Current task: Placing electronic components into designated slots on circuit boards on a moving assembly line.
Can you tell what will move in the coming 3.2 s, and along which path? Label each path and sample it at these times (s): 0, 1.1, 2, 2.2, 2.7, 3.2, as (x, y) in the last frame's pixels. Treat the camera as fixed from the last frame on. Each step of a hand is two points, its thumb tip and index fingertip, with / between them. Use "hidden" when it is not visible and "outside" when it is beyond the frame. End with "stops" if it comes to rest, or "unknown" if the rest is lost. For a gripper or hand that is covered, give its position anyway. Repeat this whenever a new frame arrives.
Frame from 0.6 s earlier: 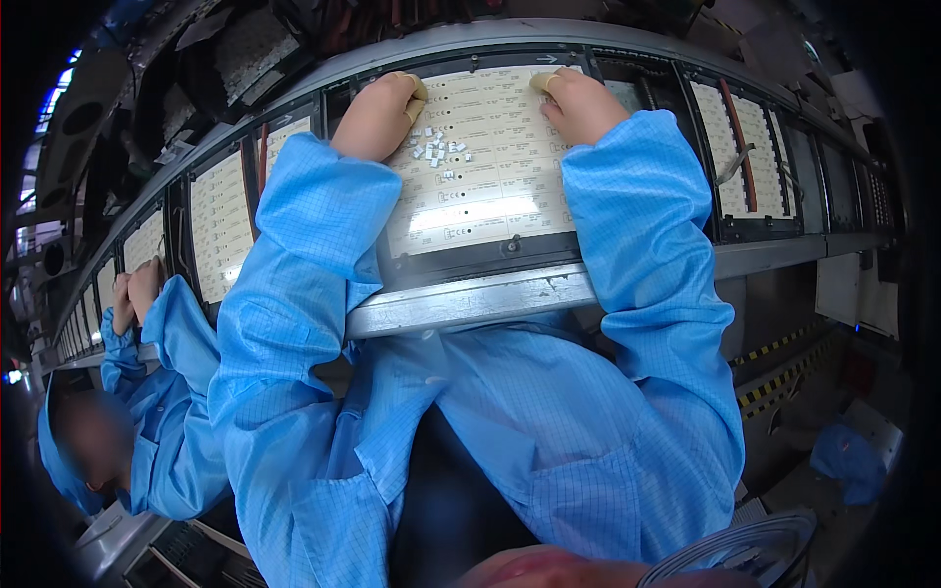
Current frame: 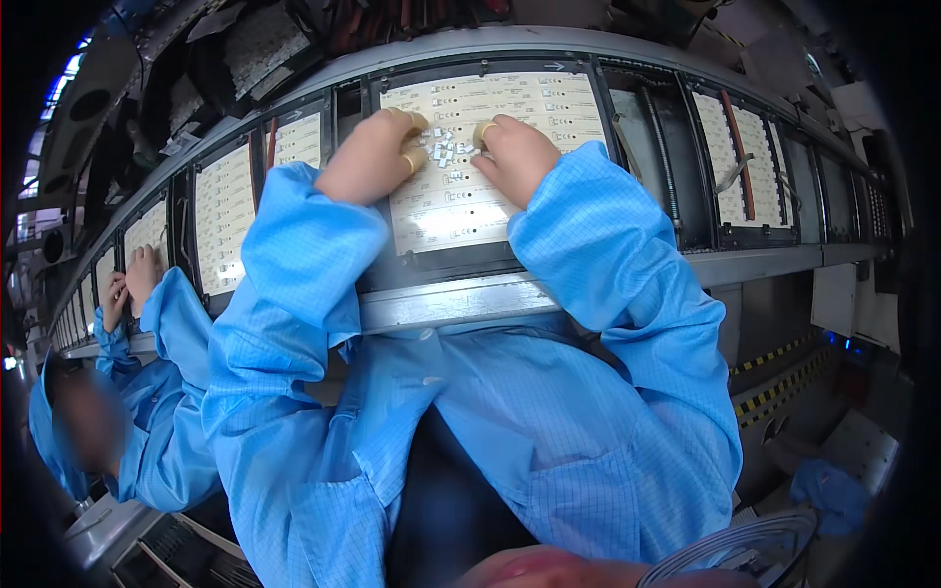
small white connector: (476, 150) (560, 118) hidden hidden hidden hidden
small white connector: hidden hidden (473, 133) (475, 127) (534, 124) (579, 139)
small white connector: hidden (477, 164) (447, 172) (416, 147) hidden hidden
left hand: (419, 144)/(421, 122) (464, 181)/(468, 161) (443, 179)/(449, 162) (419, 154)/(421, 137) (434, 111)/(433, 100) (438, 116)/(444, 100)
right hand: (478, 163)/(483, 145) (566, 120)/(560, 113) (533, 123)/(526, 108) (486, 132)/(476, 119) (540, 125)/(533, 113) (586, 143)/(581, 130)

